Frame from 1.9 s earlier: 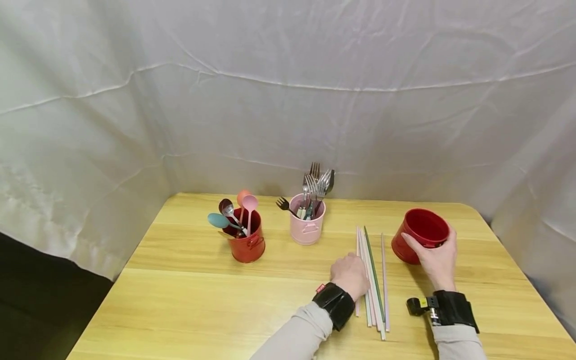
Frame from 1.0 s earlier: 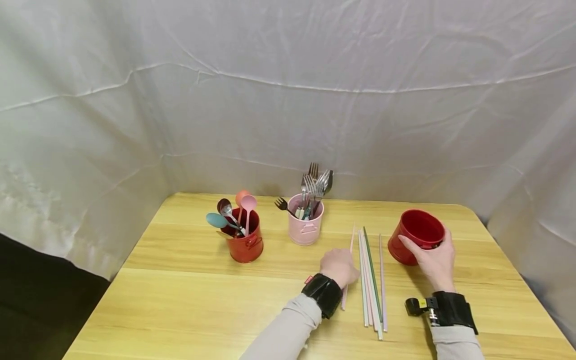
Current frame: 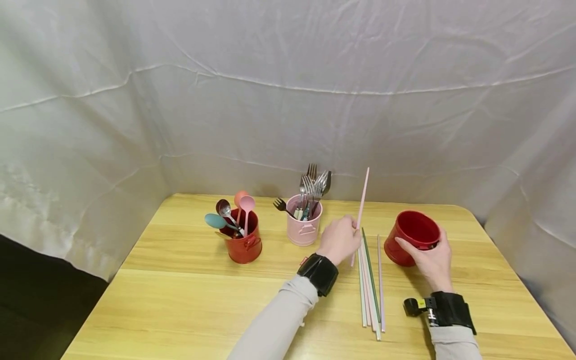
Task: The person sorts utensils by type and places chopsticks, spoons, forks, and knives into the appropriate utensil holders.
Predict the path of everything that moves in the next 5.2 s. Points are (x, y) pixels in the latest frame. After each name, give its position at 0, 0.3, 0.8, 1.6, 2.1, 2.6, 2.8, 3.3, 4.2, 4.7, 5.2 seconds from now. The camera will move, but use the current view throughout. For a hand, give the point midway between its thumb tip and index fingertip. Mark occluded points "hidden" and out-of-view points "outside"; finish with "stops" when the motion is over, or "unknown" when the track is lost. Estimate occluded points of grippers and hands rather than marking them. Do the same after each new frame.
red metal bucket: (412, 238) (408, 239) (404, 240) (404, 240) (400, 239) stops
pink chopstick: (360, 217) (371, 201) (396, 188) (395, 210) (384, 216) stops
pink chopstick: (364, 280) (364, 280) (364, 280) (364, 280) (364, 280) (364, 280) (364, 280) (364, 280) (355, 279) (345, 275) (344, 274)
pale mint chopstick: (361, 280) (361, 280) (361, 280) (361, 280) (361, 280) (361, 280) (361, 280) (361, 280) (353, 279) (344, 275) (347, 275)
left hand: (359, 229) (371, 217) (396, 201) (395, 216) (368, 241) (361, 267) (361, 270) (363, 271) (360, 273) (355, 273) (353, 271)
right hand: (416, 229) (412, 230) (409, 232) (409, 232) (405, 232) stops

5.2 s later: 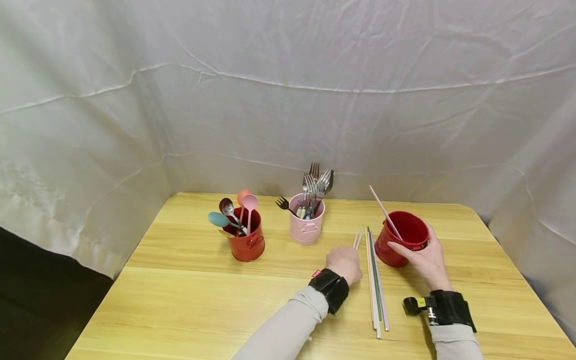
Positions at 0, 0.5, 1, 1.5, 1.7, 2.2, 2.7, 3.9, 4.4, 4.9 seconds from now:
pink chopstick: (347, 273) (346, 265) (349, 247) (353, 224) (355, 217) (368, 189) (384, 198) (387, 212) stops
left hand: (356, 270) (351, 265) (352, 249) (356, 225) (359, 218) (374, 197) (391, 204) (364, 240) (357, 260) (354, 268)

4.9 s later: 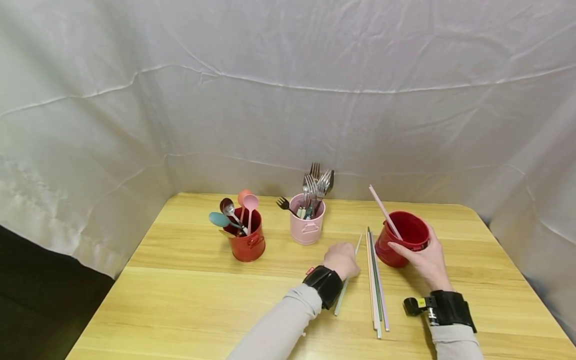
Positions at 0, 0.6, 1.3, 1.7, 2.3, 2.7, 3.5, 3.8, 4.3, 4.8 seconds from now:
pale mint chopstick: (348, 274) (347, 273) (347, 271) (348, 268) (353, 254) (356, 241) (363, 218) (366, 208) (378, 207) (382, 204)
left hand: (355, 268) (350, 267) (349, 267) (352, 265) (356, 256) (360, 244) (366, 224) (372, 217) (382, 215) (386, 213)

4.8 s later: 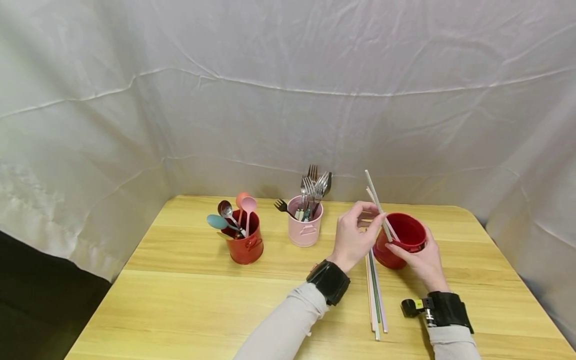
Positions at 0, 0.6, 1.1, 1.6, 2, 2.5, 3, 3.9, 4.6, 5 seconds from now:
pale mint chopstick: (379, 205) (387, 209) (384, 214) (384, 225) stops
pink chopstick: (369, 282) (369, 282) (369, 282) (369, 282) (369, 282) (369, 282) (369, 282) (354, 276) (345, 270) (344, 270)
dark green chopstick: (373, 276) (373, 276) (373, 276) (373, 276) (373, 276) (373, 276) (373, 276) (357, 272) (350, 267) (349, 267)
lavender chopstick: (378, 283) (378, 283) (378, 283) (378, 283) (378, 283) (378, 283) (378, 283) (360, 276) (351, 271) (351, 271)
pale mint chopstick: (373, 293) (373, 293) (373, 293) (373, 293) (373, 293) (373, 293) (373, 293) (354, 283) (344, 276) (343, 276)
left hand: (384, 214) (391, 214) (388, 219) (374, 235) (367, 244) (370, 253) (374, 266) (360, 270) (349, 271) (349, 272)

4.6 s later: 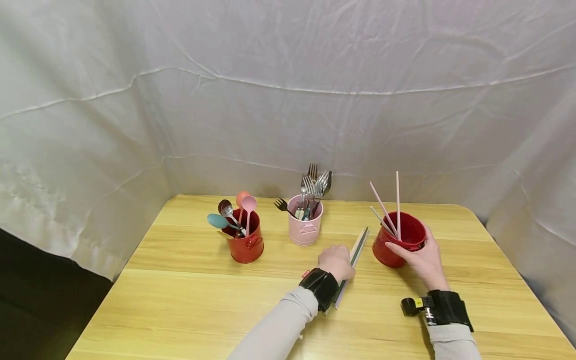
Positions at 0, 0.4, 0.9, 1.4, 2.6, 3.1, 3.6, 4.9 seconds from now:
pink chopstick: (346, 269) (344, 269) (344, 268) (344, 268) (349, 243) (354, 216) (366, 202) (381, 203)
left hand: (350, 270) (350, 271) (350, 270) (345, 268) (349, 246) (357, 220) (371, 211) (386, 209)

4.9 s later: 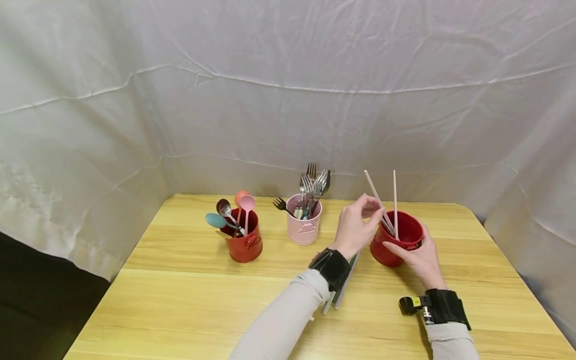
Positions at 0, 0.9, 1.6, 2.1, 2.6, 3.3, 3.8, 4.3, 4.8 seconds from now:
pink chopstick: (380, 202) (380, 217) stops
dark green chopstick: (349, 266) (349, 266) (349, 266) (349, 266) (348, 265) (347, 265) (344, 264) (341, 261) (340, 251)
left hand: (384, 208) (365, 230) (348, 253) (351, 268) (349, 267) (351, 269) (348, 266) (343, 264) (340, 259)

